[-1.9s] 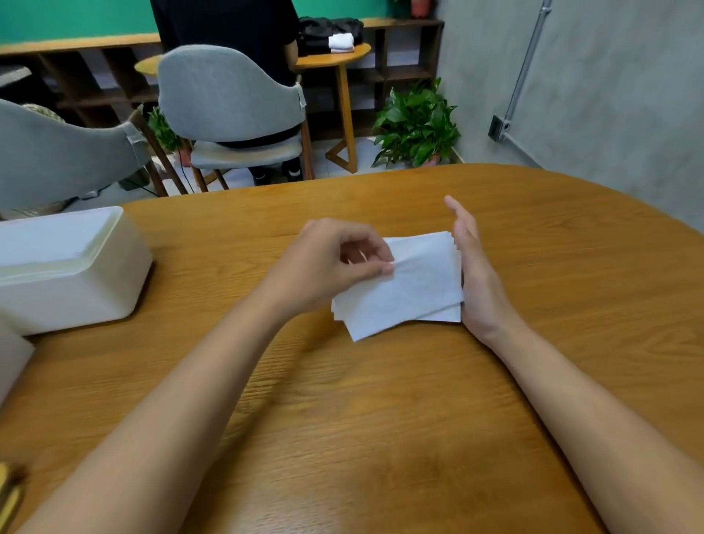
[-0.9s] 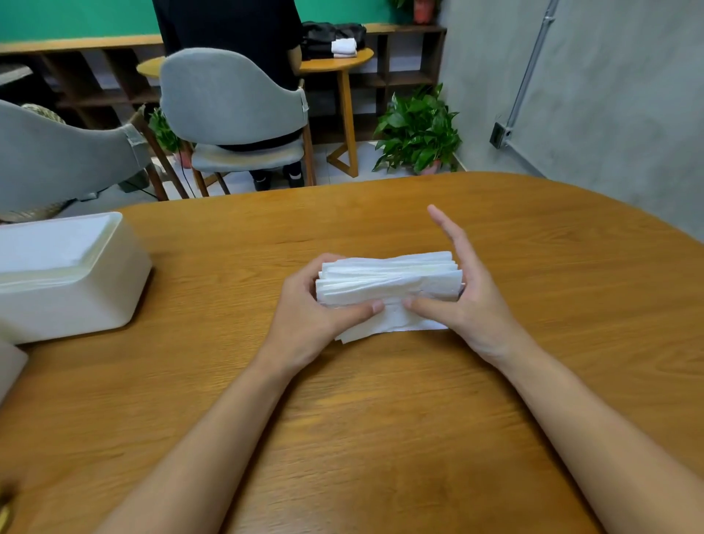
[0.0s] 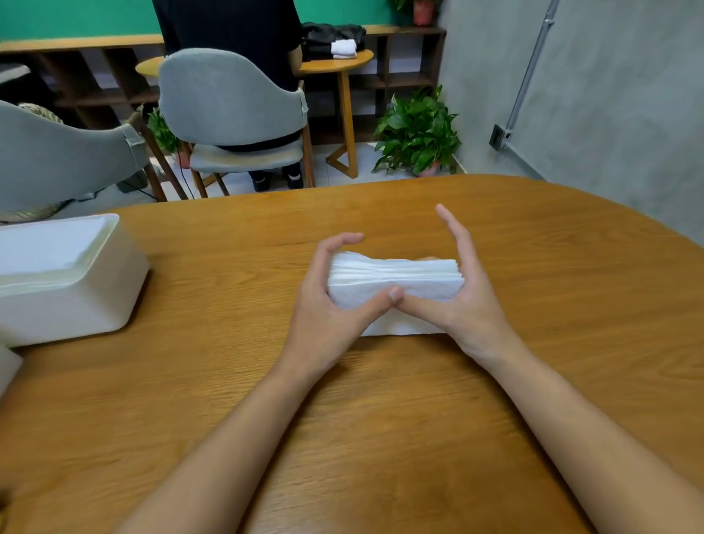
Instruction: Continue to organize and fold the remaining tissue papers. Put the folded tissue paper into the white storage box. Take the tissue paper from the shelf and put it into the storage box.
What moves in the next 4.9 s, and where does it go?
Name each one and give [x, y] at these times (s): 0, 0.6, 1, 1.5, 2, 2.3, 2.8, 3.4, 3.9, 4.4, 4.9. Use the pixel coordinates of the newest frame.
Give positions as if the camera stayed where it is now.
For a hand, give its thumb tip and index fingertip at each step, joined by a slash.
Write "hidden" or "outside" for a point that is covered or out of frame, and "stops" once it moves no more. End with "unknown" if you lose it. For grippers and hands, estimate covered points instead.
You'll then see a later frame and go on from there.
stack of folded white tissues: [395, 291] [346, 291] [182, 317] outside outside outside outside outside stops
left hand: [399, 290]/[367, 241] [310, 274]/[302, 226] [44, 363]/[58, 329] outside outside outside outside [486, 117]/[494, 86] unknown
right hand: [391, 300]/[431, 212] [370, 305]/[356, 260] [155, 350]/[124, 307] outside outside outside outside [544, 159]/[543, 152] unknown

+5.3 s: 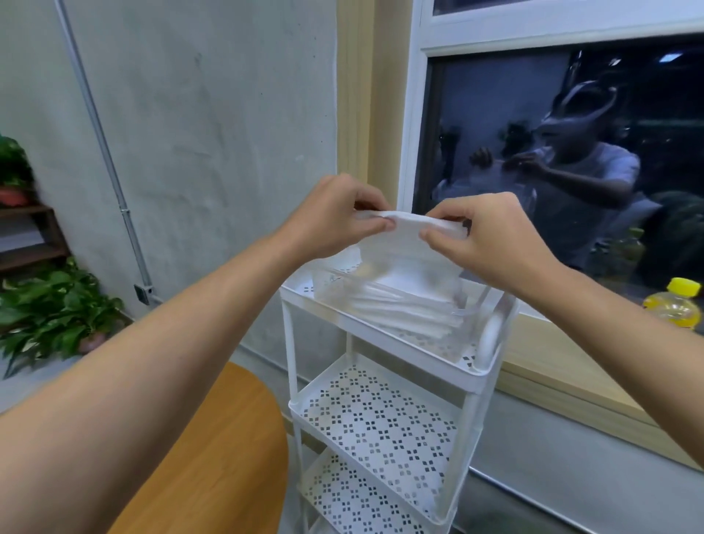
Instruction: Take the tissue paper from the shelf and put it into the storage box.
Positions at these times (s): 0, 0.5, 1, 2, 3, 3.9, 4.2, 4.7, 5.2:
white tissue sheet: [409, 244] [263, 197] hidden hidden hidden hidden hidden hidden hidden
left hand: [390, 223]/[387, 223] [220, 141]/[217, 143] unknown
right hand: [427, 228]/[424, 226] [290, 137]/[294, 136] unknown

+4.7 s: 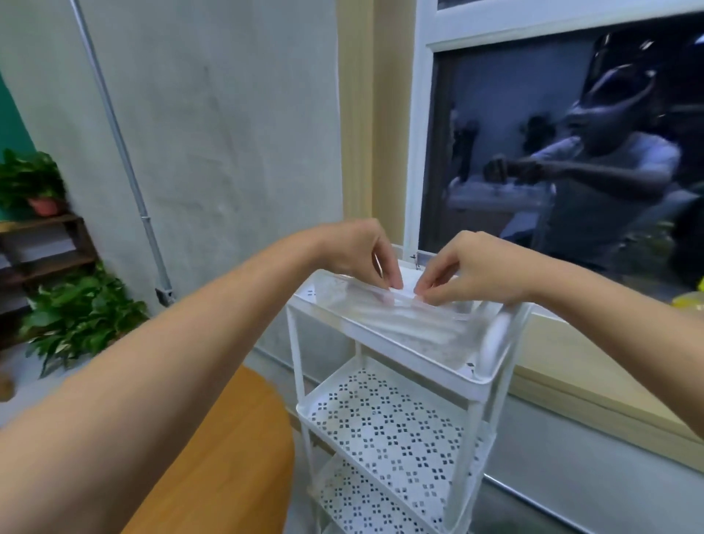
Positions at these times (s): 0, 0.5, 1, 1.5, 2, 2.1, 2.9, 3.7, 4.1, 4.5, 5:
white tissue sheet: [405, 293] [408, 280] [417, 242] [183, 237] hidden hidden hidden hidden hidden hidden hidden
left hand: [388, 294]/[397, 286] [392, 271]/[395, 274] [402, 229]/[398, 235] [166, 224]/[152, 236] unknown
right hand: [419, 300]/[418, 298] [421, 270]/[418, 274] [425, 245]/[434, 249] [213, 218]/[239, 232] unknown

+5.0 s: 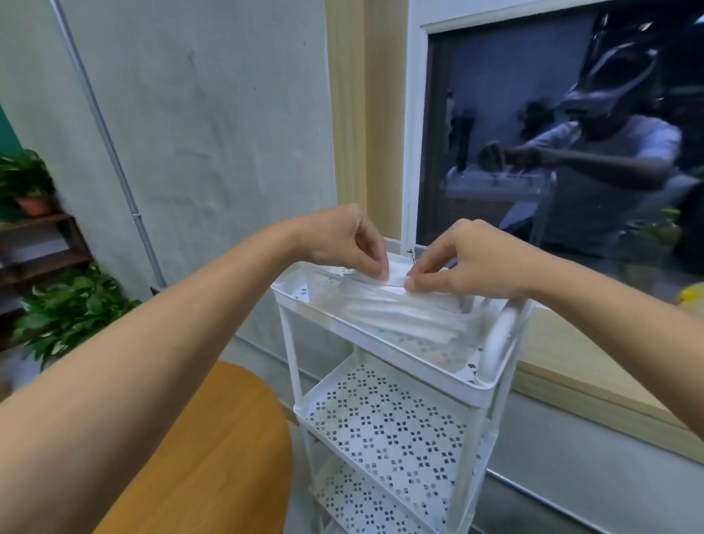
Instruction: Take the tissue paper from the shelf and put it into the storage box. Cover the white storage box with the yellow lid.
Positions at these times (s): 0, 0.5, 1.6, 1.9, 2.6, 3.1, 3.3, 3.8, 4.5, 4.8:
white tissue sheet: [397, 281] [374, 199] hidden hidden hidden hidden hidden hidden hidden hidden
left hand: [382, 276]/[383, 276] [351, 190]/[341, 197] unknown
right hand: [403, 287]/[409, 286] [398, 182]/[400, 188] unknown

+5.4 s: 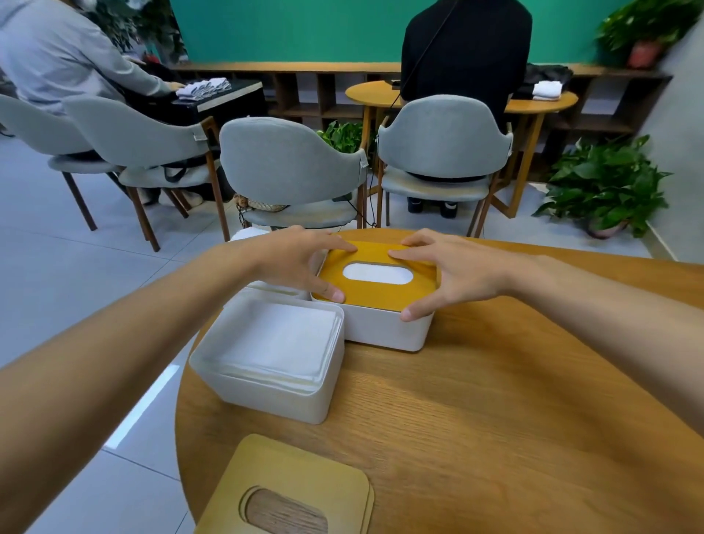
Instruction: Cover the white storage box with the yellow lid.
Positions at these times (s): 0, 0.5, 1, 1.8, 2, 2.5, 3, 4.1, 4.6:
yellow slotted lid: [376, 274] [375, 275] [376, 291] stops
yellow slotted lid: [285, 501] [285, 501] [285, 501] [299, 467] [315, 459] [272, 259] stops
left hand: [343, 297]/[356, 245] [345, 297]/[358, 245] [355, 297]/[366, 270] outside/[283, 440] outside/[297, 433] [209, 310]/[248, 227] [228, 288]/[256, 234] [239, 276]/[260, 239] [240, 271]/[262, 242]
right hand: [403, 313]/[389, 247] [400, 304]/[391, 251] [400, 325]/[396, 265] outside/[329, 456] outside/[340, 455] [277, 322]/[286, 229] [275, 298]/[286, 235] [287, 291]/[288, 242] [289, 289]/[287, 242]

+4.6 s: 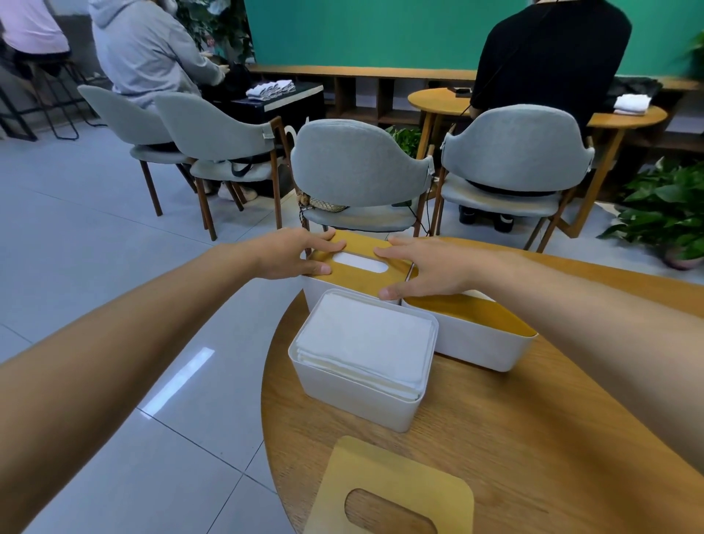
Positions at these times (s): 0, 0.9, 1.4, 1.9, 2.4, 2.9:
yellow slotted lid: [391, 503] [391, 503] [385, 473] [387, 370] [360, 321] [361, 333]
left hand: [327, 269]/[347, 242] [355, 446]/[359, 398] outside/[376, 448] [335, 472]/[373, 342] [312, 368]/[349, 293] [314, 395]/[347, 307]
right hand: [378, 292]/[374, 244] [448, 426]/[450, 399] outside/[428, 479] [443, 521]/[434, 361] [383, 400]/[395, 303] [391, 413]/[392, 312]

